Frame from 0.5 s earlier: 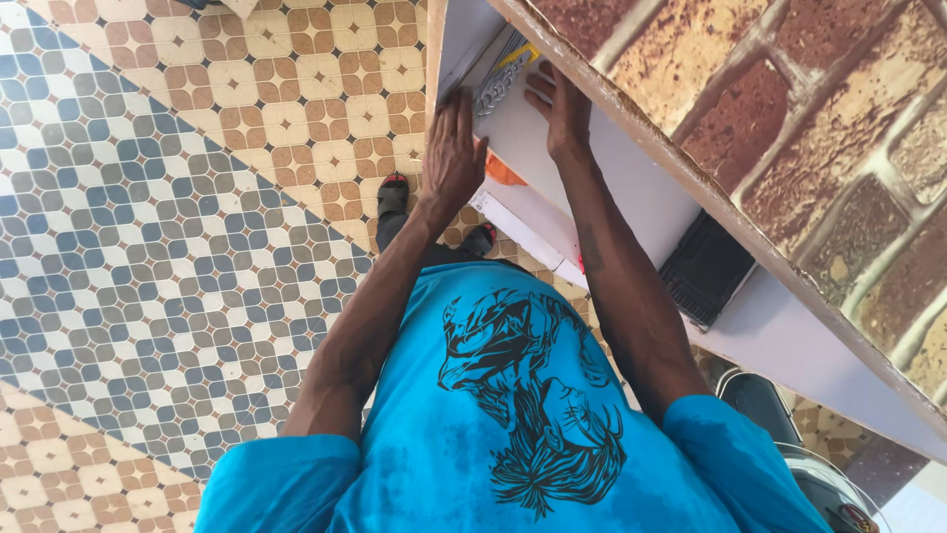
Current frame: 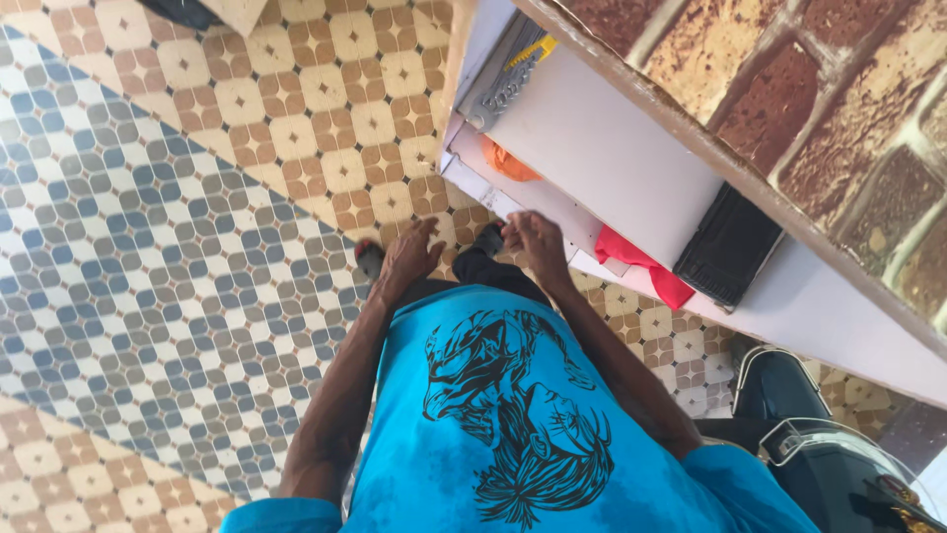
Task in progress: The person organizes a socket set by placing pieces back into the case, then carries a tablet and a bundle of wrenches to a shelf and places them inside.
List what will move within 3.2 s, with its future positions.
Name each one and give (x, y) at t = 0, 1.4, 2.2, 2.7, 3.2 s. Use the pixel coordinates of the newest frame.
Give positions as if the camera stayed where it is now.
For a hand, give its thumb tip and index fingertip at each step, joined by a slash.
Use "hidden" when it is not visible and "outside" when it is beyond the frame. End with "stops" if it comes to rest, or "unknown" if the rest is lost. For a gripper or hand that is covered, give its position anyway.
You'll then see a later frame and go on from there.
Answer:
left hand: (439, 243)/(430, 215) (110, 94)/(112, 81) outside outside outside
right hand: (520, 213)/(509, 219) (128, 61)/(134, 65) outside outside outside

